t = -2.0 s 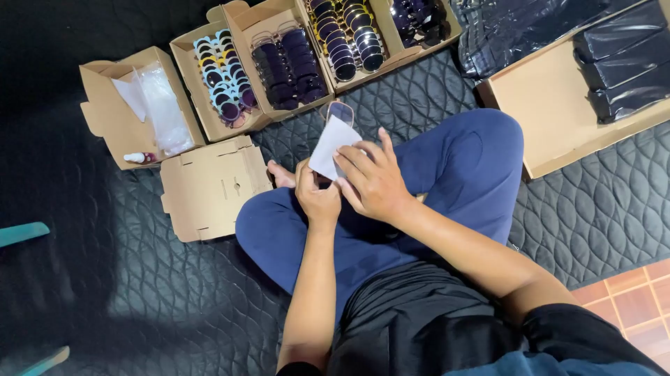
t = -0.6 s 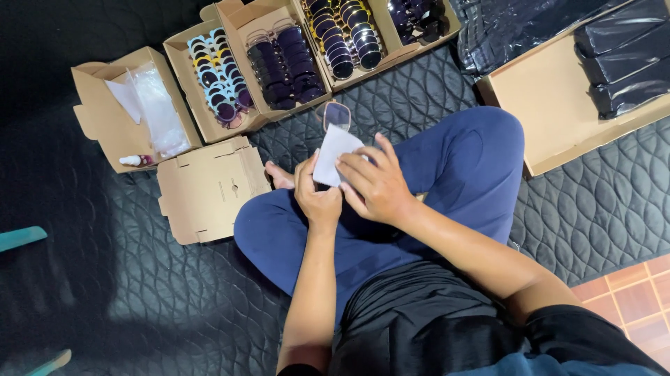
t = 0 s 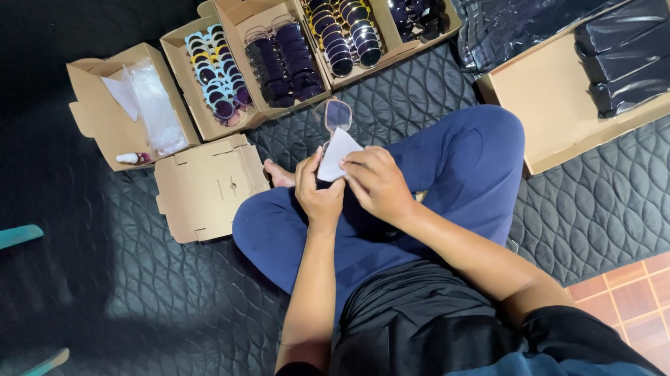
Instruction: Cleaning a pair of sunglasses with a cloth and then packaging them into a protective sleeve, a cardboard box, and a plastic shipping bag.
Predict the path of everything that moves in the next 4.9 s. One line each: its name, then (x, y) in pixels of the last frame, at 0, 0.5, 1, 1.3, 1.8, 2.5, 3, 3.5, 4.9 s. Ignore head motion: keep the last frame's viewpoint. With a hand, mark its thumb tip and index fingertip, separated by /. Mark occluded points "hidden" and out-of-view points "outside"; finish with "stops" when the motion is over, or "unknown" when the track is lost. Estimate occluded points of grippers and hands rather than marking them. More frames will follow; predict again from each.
pink-framed sunglasses: (334, 133) (338, 136) (338, 137) (340, 138) (341, 137) (348, 141) (352, 155) (360, 162) (362, 151)
white cleaning cloth: (337, 155) (386, 133) (332, 143) (337, 138) (340, 156) (360, 152) (342, 165) (356, 180) (351, 163)
left hand: (337, 167)/(322, 150) (354, 165)/(320, 147) (349, 166)/(327, 158) (351, 164)/(327, 157) (350, 167)/(327, 155) (358, 171)/(329, 150) (365, 178)/(345, 159) (364, 185)/(350, 162) (359, 178)/(346, 163)
right hand: (346, 173)/(342, 165) (383, 129)/(386, 125) (342, 158)/(333, 154) (349, 150)/(340, 147) (347, 168)/(343, 163) (372, 157)/(366, 153) (344, 166)/(340, 167) (377, 190)/(363, 185) (350, 173)/(346, 165)

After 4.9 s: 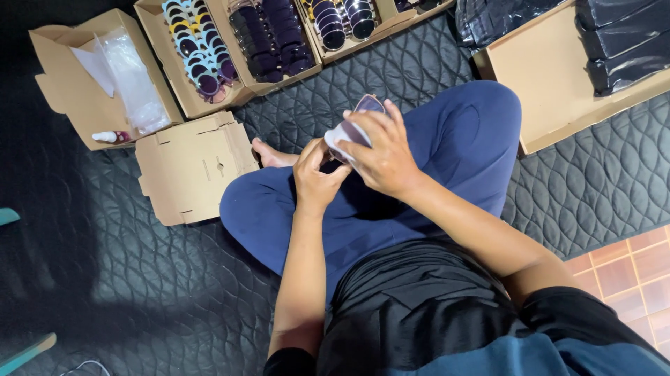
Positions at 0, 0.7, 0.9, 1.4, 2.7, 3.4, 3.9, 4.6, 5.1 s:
pink-framed sunglasses: (356, 125) (353, 129) (356, 130) (353, 127) (345, 120) (343, 123) (344, 122) (339, 120) (341, 116)
white cleaning cloth: (344, 139) (349, 157) (356, 156) (348, 133) (347, 139) (333, 132) (343, 124) (383, 99) (342, 132)
left hand: (353, 155)/(339, 138) (353, 156)/(339, 138) (355, 157)/(345, 133) (357, 156)/(340, 139) (348, 151)/(324, 129) (350, 154)/(328, 143) (352, 151)/(326, 134) (350, 153)/(320, 128) (346, 150)/(321, 128)
right hand: (343, 150)/(339, 141) (357, 166)/(350, 161) (367, 170)/(357, 163) (351, 143)/(343, 138) (353, 163)/(347, 149) (337, 148)/(330, 139) (353, 142)/(344, 132) (405, 105)/(394, 103) (347, 161)/(338, 139)

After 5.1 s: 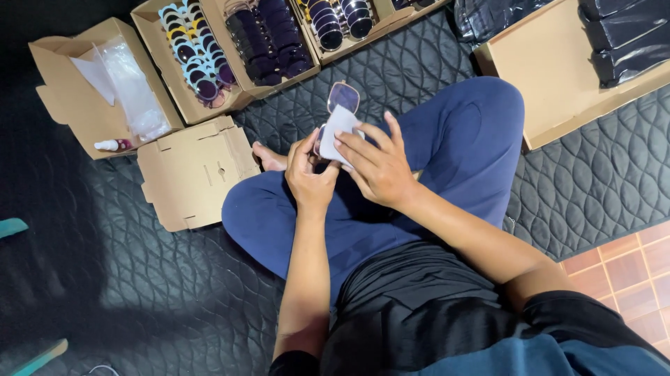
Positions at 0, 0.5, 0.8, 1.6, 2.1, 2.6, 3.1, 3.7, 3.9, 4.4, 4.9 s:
white cleaning cloth: (338, 134) (331, 137) (334, 130) (390, 116) (325, 141) (327, 128) (340, 127) (332, 139) (316, 143) (381, 124) (335, 146)
left hand: (343, 152)/(318, 130) (340, 152)/(322, 138) (341, 155)/(323, 138) (346, 154)/(314, 129) (340, 152)/(321, 140) (341, 152)/(323, 146) (340, 153)/(319, 135) (338, 154)/(316, 136) (333, 150)/(319, 142) (343, 153)/(312, 131) (337, 151)/(315, 133)
right hand: (343, 163)/(334, 141) (331, 166)/(323, 146) (339, 159)/(331, 137) (405, 134)/(390, 123) (332, 162)/(324, 147) (332, 147)/(330, 136) (343, 154)/(336, 139) (339, 165)/(329, 141) (326, 172)/(314, 148) (405, 129)/(390, 129) (342, 171)/(334, 157)

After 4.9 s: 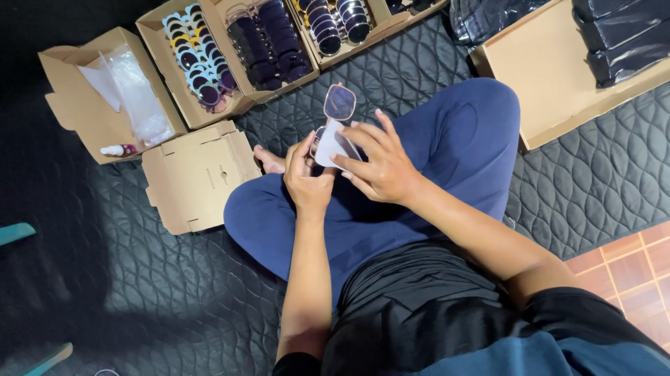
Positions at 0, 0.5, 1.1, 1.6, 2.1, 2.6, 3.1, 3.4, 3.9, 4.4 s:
pink-framed sunglasses: (333, 120) (335, 123) (332, 125) (336, 120) (337, 128) (334, 139) stops
white cleaning cloth: (335, 145) (336, 128) (397, 103) (328, 146) (382, 78) (338, 99) (346, 108) (337, 108) (351, 117) (346, 114)
left hand: (337, 151)/(315, 133) (344, 154)/(319, 137) (343, 156)/(310, 133) (338, 154)/(316, 138) (346, 159)/(315, 136) stops
right hand: (342, 170)/(334, 156) (343, 160)/(332, 139) (416, 109)/(397, 114) (335, 175)/(326, 159) (386, 108)/(383, 100) (342, 134)/(334, 114) (352, 134)/(345, 116) (343, 135)/(336, 118) (356, 148)/(349, 130) (351, 143)/(345, 126)

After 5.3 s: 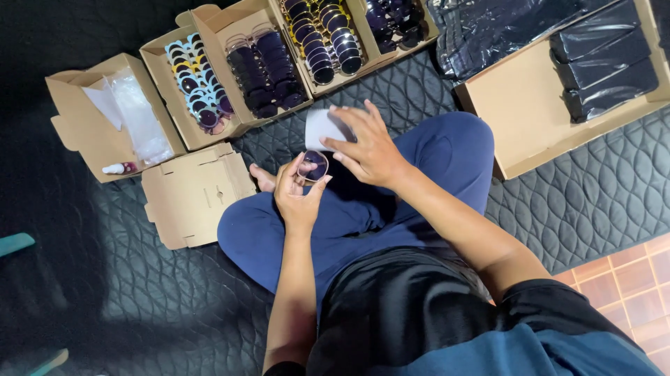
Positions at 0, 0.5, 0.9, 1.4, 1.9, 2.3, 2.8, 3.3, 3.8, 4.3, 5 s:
pink-framed sunglasses: (316, 157) (323, 148) (320, 150) (321, 153) (326, 143) (312, 168) (321, 180) (326, 174) (338, 165) (314, 187) (311, 187)
white cleaning cloth: (326, 129) (370, 109) (337, 122) (336, 124) (318, 178) (392, 148) (380, 158) (365, 170) (365, 172) (372, 185) hidden
left hand: (332, 176)/(302, 154) (333, 178)/(303, 154) (330, 176)/(300, 155) (336, 176)/(308, 156) (320, 177)/(303, 162) (317, 195)/(293, 174) (301, 200)/(281, 175) (272, 170)/(273, 148) (300, 186)/(310, 151) (256, 172)/(259, 159) (285, 181)/(271, 164)
right hand: (333, 155)/(323, 141) (377, 133)/(376, 127) (343, 150)/(342, 135) (339, 155)/(340, 141) (333, 201)/(319, 186) (387, 140)/(396, 146) (347, 144)/(340, 144) (371, 135)/(346, 136) (354, 142)/(340, 126) (364, 158)/(361, 130) (326, 181)/(330, 161)

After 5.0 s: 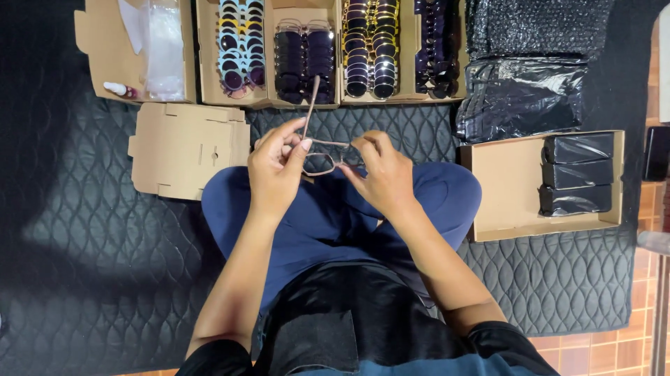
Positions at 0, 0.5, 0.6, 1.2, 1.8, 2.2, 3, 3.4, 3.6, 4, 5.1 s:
pink-framed sunglasses: (330, 159) (329, 159) (331, 161) (359, 136) (392, 128) (414, 137) (388, 139) (387, 140) (386, 143) (385, 144) (400, 153)
white cleaning cloth: hidden hidden hidden (353, 163) (332, 165) (154, 90) hidden hidden hidden hidden (128, 50)
clear plastic sleeve: (164, 52) (164, 52) (164, 52) (164, 52) (164, 52) (164, 52) (163, 49) (111, 16) (111, 36) (101, 20) (236, 128)
left hand: (310, 143)/(305, 121) (317, 155)/(328, 133) (320, 161)/(332, 142) (340, 174)/(337, 161) (334, 189)/(330, 180) (163, 110)/(156, 103) (149, 52)/(134, 49) (112, 32)/(109, 23) (118, 37)/(107, 32) (97, 26)/(97, 23) (238, 126)/(219, 99)
right hand: (341, 160)/(355, 142) (343, 161)/(338, 134) (341, 163)/(336, 134) (358, 143)/(363, 135) (376, 135)/(382, 129) (401, 146)/(409, 147) (382, 148)/(388, 145) (380, 150)/(387, 145) (380, 154)/(387, 148) (381, 154)/(387, 149) (396, 165)/(405, 162)

